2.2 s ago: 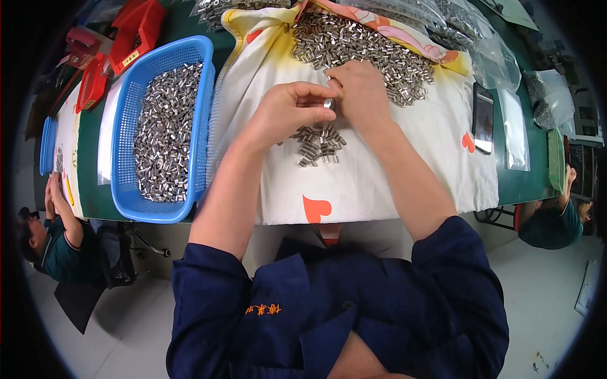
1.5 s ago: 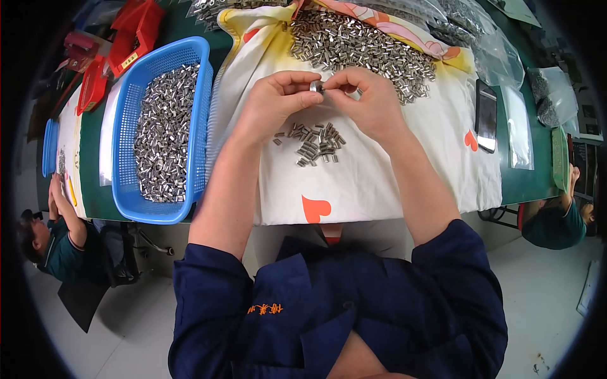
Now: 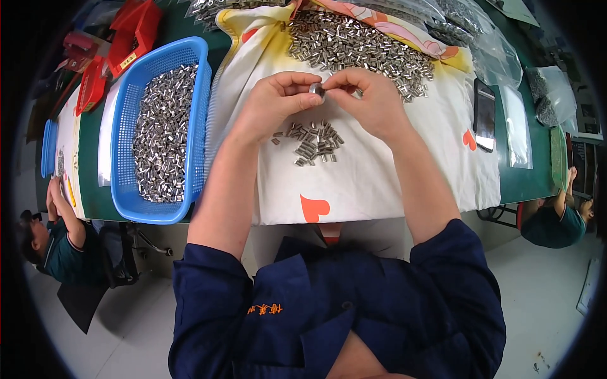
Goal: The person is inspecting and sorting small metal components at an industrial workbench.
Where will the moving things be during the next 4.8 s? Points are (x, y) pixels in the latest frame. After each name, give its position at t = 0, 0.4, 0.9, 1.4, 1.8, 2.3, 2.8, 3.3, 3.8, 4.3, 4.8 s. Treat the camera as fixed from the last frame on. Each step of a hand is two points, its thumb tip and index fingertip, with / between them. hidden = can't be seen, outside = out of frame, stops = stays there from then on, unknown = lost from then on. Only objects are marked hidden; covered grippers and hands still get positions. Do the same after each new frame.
silver metal ring gauge: (316, 89) (315, 88) (322, 100) (322, 94) (317, 89) (324, 103) (325, 103) (316, 89) (319, 98) (325, 106) (322, 97)
left hand: (315, 98)/(318, 81) (316, 97)/(316, 81) (322, 108)/(324, 93) (323, 106)/(324, 90) (318, 97)/(319, 80) (324, 110)/(326, 95) (326, 112)/(329, 97) (316, 97)/(318, 81) (320, 106)/(321, 92) (325, 116)/(328, 102) (320, 107)/(324, 92)
right hand: (334, 92)/(332, 88) (332, 94)/(329, 89) (336, 96)/(336, 90) (339, 85)/(340, 82) (332, 95)/(331, 90) (341, 90)/(341, 85) (344, 79)/(345, 77) (333, 94)/(332, 93) (337, 97)/(335, 90) (341, 80)/(340, 77) (340, 83)/(340, 82)

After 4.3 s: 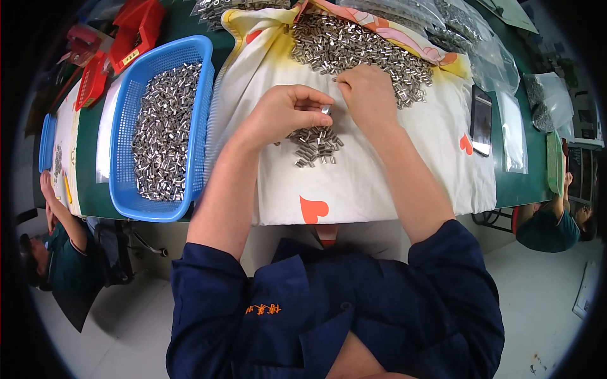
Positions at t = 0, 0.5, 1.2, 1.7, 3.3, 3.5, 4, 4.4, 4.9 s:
silver metal ring gauge: (325, 109) (322, 99) (317, 94) (329, 111) (327, 120) (316, 93) (316, 90) (320, 99) (321, 99)
left hand: (325, 119)/(329, 104) (321, 109)/(325, 95) (320, 103)/(320, 88) (329, 121)/(331, 105) (327, 132)/(331, 117) (318, 102)/(321, 88) (315, 98)/(318, 82) (321, 110)/(323, 96) (321, 107)/(323, 93)
right hand: (341, 83)/(340, 80) (340, 86)/(340, 86) (330, 102)/(328, 93) (339, 79)/(340, 75) (329, 82)/(324, 71) (342, 88)/(338, 80) (327, 97)/(326, 91) (332, 99)/(331, 91) (333, 79)/(335, 72)

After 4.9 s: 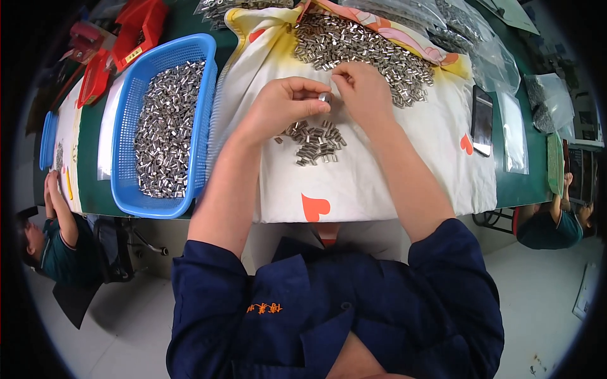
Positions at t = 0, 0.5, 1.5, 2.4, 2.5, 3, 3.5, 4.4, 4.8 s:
silver metal ring gauge: (324, 98) (317, 86) (323, 97) (317, 87) (318, 87) (317, 88) (316, 90) (318, 90) (313, 85)
left hand: (324, 106)/(326, 92) (316, 92)/(317, 78) (323, 105)/(325, 92) (316, 93)/(317, 78) (317, 94)/(318, 79) (318, 95)/(319, 82) (316, 96)/(317, 83) (314, 93)/(318, 81) (312, 93)/(314, 77)
right hand: (336, 79)/(338, 71) (330, 91)/(328, 86) (335, 95)/(334, 90) (338, 89)/(334, 85) (331, 95)/(328, 91) (330, 97)/(328, 90) (327, 98)/(325, 92) (334, 82)/(330, 77) (329, 92)/(324, 85)

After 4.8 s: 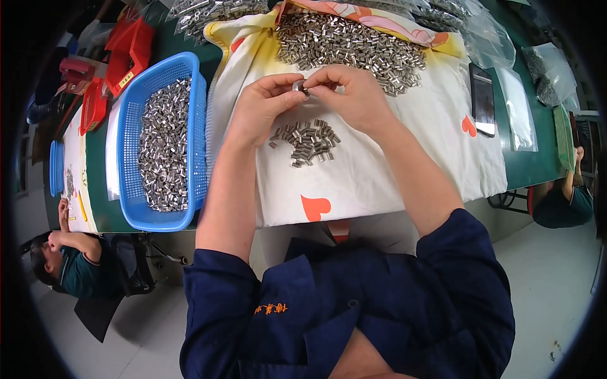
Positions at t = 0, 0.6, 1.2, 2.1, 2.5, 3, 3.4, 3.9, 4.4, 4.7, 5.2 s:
silver metal ring gauge: (300, 86) (311, 101) (308, 92) (305, 94) (317, 111) (306, 91) (303, 88) (304, 89) (305, 91) (309, 99) (307, 94)
left hand: (299, 94)/(300, 77) (311, 111)/(315, 95) (306, 97)/(308, 85) (305, 100)/(308, 87) (316, 117)/(320, 103) (304, 96)/(306, 81) (302, 93)/(302, 79) (306, 98)/(306, 81) (306, 101)/(308, 82) (309, 111)/(314, 91) (306, 105)/(310, 87)
right hand: (315, 91)/(310, 84) (321, 98)/(325, 90) (333, 84)/(330, 81) (314, 99)/(317, 91) (339, 69)/(341, 64) (335, 80)/(333, 76) (339, 86)/(336, 82) (317, 97)/(316, 90) (318, 97)/(319, 90) (325, 93)/(324, 87) (330, 80)/(327, 77)

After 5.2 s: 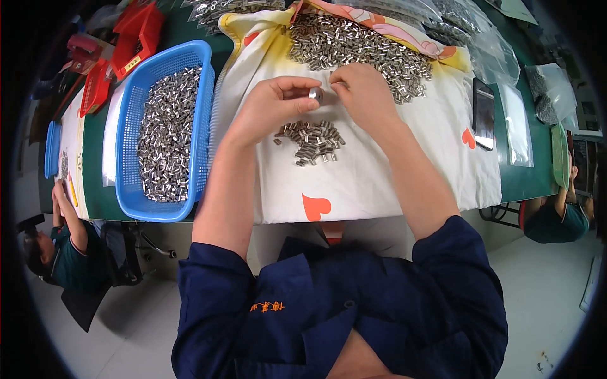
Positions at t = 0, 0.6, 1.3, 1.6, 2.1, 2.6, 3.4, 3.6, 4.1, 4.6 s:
silver metal ring gauge: (315, 94) (312, 90) (317, 95) (313, 89) (315, 94) (327, 110) (314, 91) (316, 98) (321, 102) (314, 91)
left hand: (314, 104)/(319, 87) (312, 99)/(314, 83) (317, 104)/(321, 88) (312, 96)/(314, 80) (316, 102)/(317, 86) (326, 124)/(330, 108) (313, 99)/(315, 83) (315, 107)/(318, 92) (320, 111)/(324, 96) (313, 100)/(316, 82)
right hand: (338, 83)/(336, 79) (326, 95)/(326, 88) (333, 85)/(336, 83) (329, 93)/(326, 89) (330, 96)/(328, 91) (343, 85)/(343, 82) (328, 95)/(328, 90) (333, 94)/(331, 88) (343, 84)/(342, 81) (327, 94)/(324, 87)

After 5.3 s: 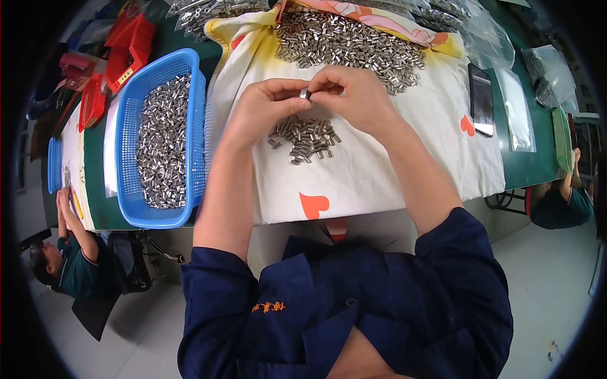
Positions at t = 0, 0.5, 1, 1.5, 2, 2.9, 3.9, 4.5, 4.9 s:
silver metal ring gauge: (305, 94) (311, 99) (309, 95) (306, 89) (313, 98) (306, 89) (314, 102) (305, 89) (308, 93)
left hand: (304, 100)/(307, 84) (311, 109)/(314, 93) (308, 104)/(311, 88) (305, 97)/(306, 80) (311, 108)/(315, 93) (305, 97)/(307, 82) (312, 112)/(317, 97) (305, 96)/(307, 79) (308, 100)/(310, 85)
right hand: (318, 95)/(317, 87) (352, 90)/(351, 87) (346, 79)/(343, 78) (319, 95)/(317, 89) (335, 81)/(337, 76) (320, 94)/(319, 89) (335, 70)/(333, 64) (319, 92)/(315, 87) (318, 96)/(319, 88)

